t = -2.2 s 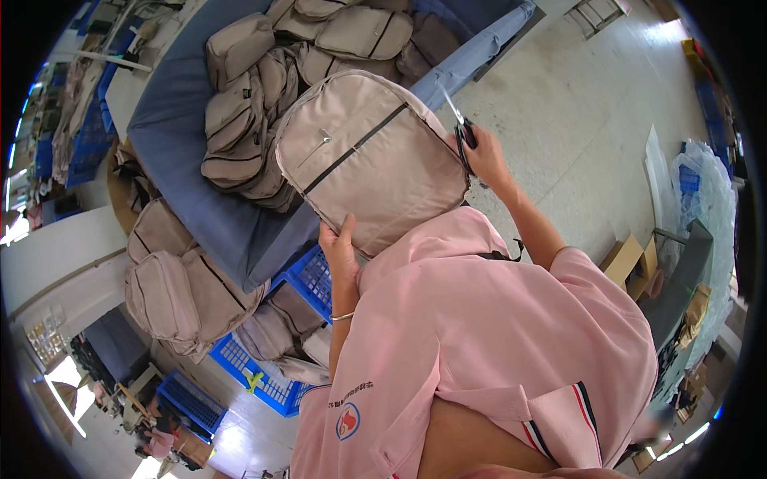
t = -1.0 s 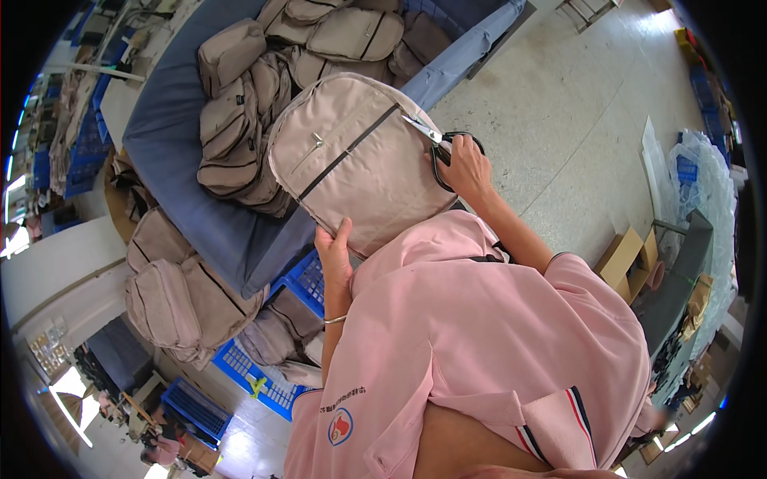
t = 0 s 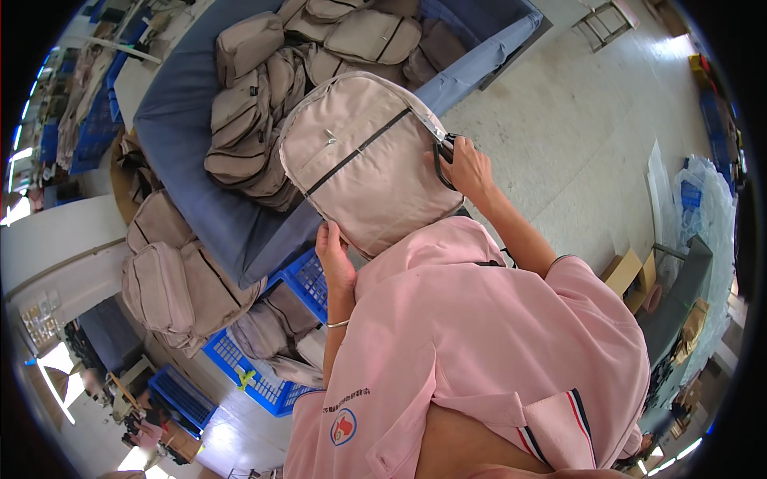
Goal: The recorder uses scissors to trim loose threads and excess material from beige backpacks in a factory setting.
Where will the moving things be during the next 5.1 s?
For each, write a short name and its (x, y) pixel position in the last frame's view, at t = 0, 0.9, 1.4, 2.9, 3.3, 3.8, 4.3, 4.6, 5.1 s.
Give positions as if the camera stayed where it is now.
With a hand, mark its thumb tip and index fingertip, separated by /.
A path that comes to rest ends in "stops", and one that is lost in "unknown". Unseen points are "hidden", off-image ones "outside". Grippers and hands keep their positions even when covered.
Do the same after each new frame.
black-handled scissors: (441, 143) (446, 121) (405, 126) (379, 135) (378, 137) (374, 138) (379, 136) (383, 132) (375, 122)
beige backpack with black zipper: (369, 162) (306, 213) (323, 162) (315, 153) (309, 157) (306, 160) (311, 169) (299, 183) (269, 189)
left hand: (333, 222)/(339, 219) (290, 137)/(291, 134) (319, 109)/(317, 106) (301, 120)/(297, 119) (300, 122)/(295, 122) (304, 121)/(300, 123) (240, 130)/(236, 117) (191, 423)/(148, 463) (247, 219)/(220, 216)
right hand: (431, 155)/(458, 151) (430, 124)/(433, 121) (398, 140)/(418, 131) (381, 155)/(399, 136) (382, 153)/(398, 138) (374, 158)/(394, 141) (374, 154)/(394, 142) (374, 148)/(394, 141) (369, 141)/(395, 131)

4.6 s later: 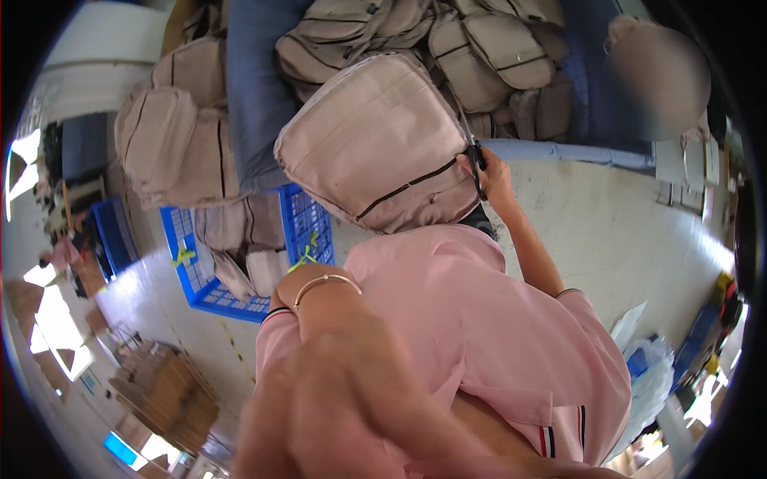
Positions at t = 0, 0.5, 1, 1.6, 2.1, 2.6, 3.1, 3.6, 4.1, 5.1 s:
black-handled scissors: (473, 150) (477, 138) (452, 106) (452, 102) (468, 107) (488, 128) (370, 176) (358, 180) (547, 200) (606, 137)
beige backpack with black zipper: (379, 144) (378, 147) (380, 143) (382, 145) (386, 160) (399, 160) (279, 206) (220, 243) (243, 229) (243, 229)
left hand: outside (314, 153)/(287, 130) (320, 158)/(285, 140) (326, 201)/(307, 199) (346, 196)/(345, 196) (362, 207)/(343, 196) (249, 274)/(246, 267) (237, 285)/(232, 287) (298, 156)/(285, 148) (497, 76)/(497, 82)
right hand: (457, 157)/(475, 163) (461, 151)/(485, 158) (438, 125)/(475, 123) (435, 112)/(463, 111) (445, 119)/(468, 128) (474, 133)/(470, 126) (343, 172)/(353, 167) (340, 195)/(345, 185) (531, 201)/(533, 202) (606, 144)/(613, 137)

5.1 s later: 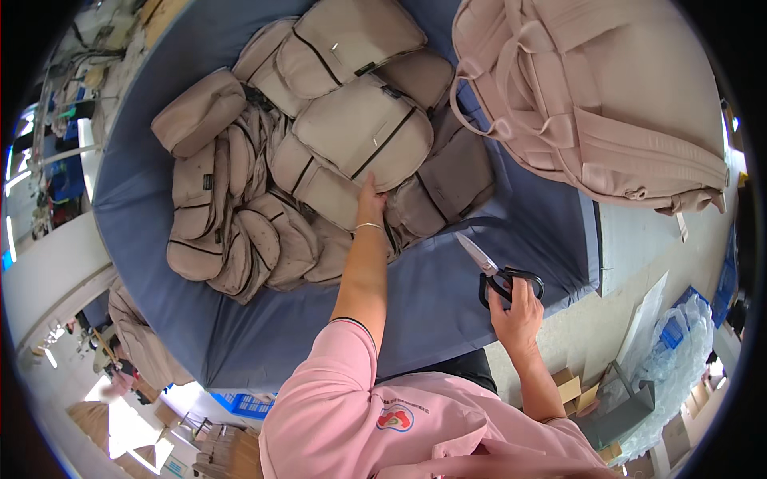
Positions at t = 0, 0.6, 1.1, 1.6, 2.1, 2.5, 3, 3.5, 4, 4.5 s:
black-handled scissors: (495, 274) (507, 273) (388, 370) (385, 394) (369, 395) (368, 393) (366, 393) (360, 380) (331, 358) (343, 347)
beige backpack with black zipper: (362, 132) (184, 442) (279, 454) (287, 456) (293, 452) (300, 452) (307, 453) (302, 452) (291, 456) (286, 457)
left hand: (368, 169)/(374, 173) (239, 296)/(243, 278) (316, 424)/(316, 411) (314, 405)/(320, 393) (312, 403)/(316, 388) (311, 403)/(317, 390) (312, 403)/(319, 391) (314, 401)/(319, 387) (317, 406)/(321, 392) (316, 409)/(319, 396)
right hand: (494, 287)/(509, 269) (486, 280)/(493, 276) (379, 376)/(382, 369) (376, 402)/(396, 395) (359, 410)/(387, 399) (359, 409)/(388, 394) (357, 407)/(384, 397) (348, 393)/(380, 378) (320, 374)/(357, 355) (327, 359)/(358, 347)

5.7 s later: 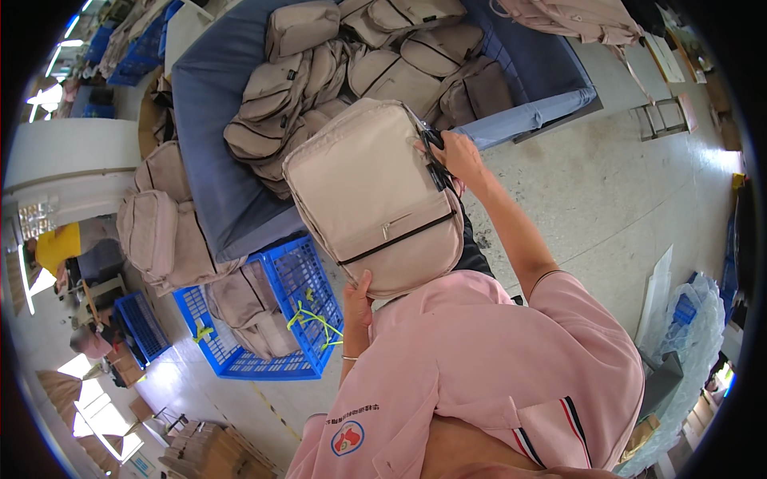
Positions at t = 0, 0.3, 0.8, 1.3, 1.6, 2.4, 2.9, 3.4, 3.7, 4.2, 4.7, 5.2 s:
black-handled scissors: (429, 139) (408, 86) (469, 158) (461, 129) (434, 103) (433, 135) (434, 124) (408, 119) (409, 119) (437, 77) (473, 129) (467, 165)
beige backpack with black zipper: (374, 198) (373, 199) (335, 192) (366, 183) (367, 178) (372, 177) (372, 174) (374, 175) (366, 182) (318, 140) (375, 191) (384, 189)
left hand: (367, 272)/(367, 265) (364, 281)/(361, 272) (255, 254)/(253, 250) (314, 118)/(316, 112) (323, 112)/(325, 106) (328, 111)/(330, 104) (330, 111)/(332, 104) (334, 112)/(335, 104) (274, 160)/(284, 159) (222, 148)/(231, 137) (388, 233)/(388, 226) (411, 250)/(410, 246)
right hand: (420, 145)/(447, 145) (401, 105)/(421, 103) (444, 176)/(456, 170) (458, 143)/(467, 137) (425, 124)/(439, 115) (439, 154)/(454, 133) (430, 146)/(453, 130) (411, 139)/(430, 121) (406, 135)/(429, 126) (414, 92)/(439, 88) (452, 141)/(457, 136) (457, 183)/(470, 179)

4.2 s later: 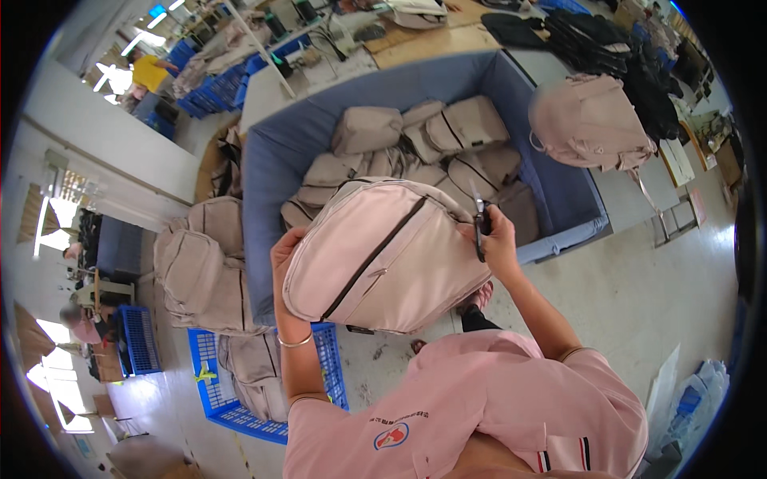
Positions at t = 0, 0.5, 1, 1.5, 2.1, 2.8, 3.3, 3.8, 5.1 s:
black-handled scissors: (481, 218) (500, 260) (491, 287) (492, 292) (488, 294) (477, 286) (477, 287) (490, 274) (461, 213)
beige backpack with black zipper: (386, 255) (420, 290) (423, 290) (414, 286) (414, 282) (413, 285) (412, 284) (415, 287) (388, 293)
left hand: (311, 240)/(320, 233) (421, 335)/(421, 330) (434, 351)/(433, 348) (381, 328)/(367, 327) (381, 327)/(378, 328) (382, 335)/(379, 332) (386, 334)/(384, 331) (388, 336)/(386, 334) (336, 324)/(333, 326)
right hand: (461, 228)/(480, 227) (482, 269)/(487, 265) (480, 301)/(491, 298) (474, 306)/(484, 302) (477, 298)/(497, 301) (466, 299)/(488, 298) (470, 297)/(486, 296) (477, 279)/(492, 286) (448, 234)/(462, 231)

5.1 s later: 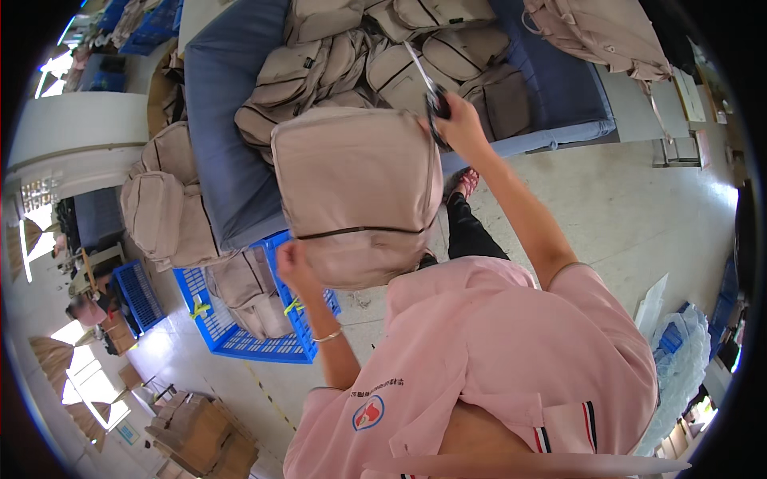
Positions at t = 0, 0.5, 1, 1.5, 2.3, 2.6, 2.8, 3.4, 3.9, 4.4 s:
black-handled scissors: (435, 97) (501, 178) (465, 152) (459, 156) (477, 144) (481, 142) (457, 160) (428, 196) (483, 175) (560, 107)
beige backpack with black zipper: (357, 194) (380, 187) (386, 188) (386, 189) (400, 175) (412, 163) (370, 179) (243, 326) (244, 304) (244, 304)
left hand: (300, 242)/(298, 243) (382, 116)/(378, 115) (396, 115)/(393, 114) (398, 116)/(394, 114) (354, 228)/(349, 230) (363, 223)/(361, 218) (325, 262)/(321, 252) (248, 381)/(252, 381) (315, 280)/(307, 282) (408, 123)/(405, 123)
right hand: (420, 122)/(437, 119) (489, 191)/(505, 189) (462, 169)/(482, 153) (453, 173)/(477, 163) (461, 154)/(483, 157) (467, 151)/(474, 154) (440, 159)/(446, 165) (414, 200)/(422, 199) (481, 181)/(488, 183) (557, 113)/(568, 112)

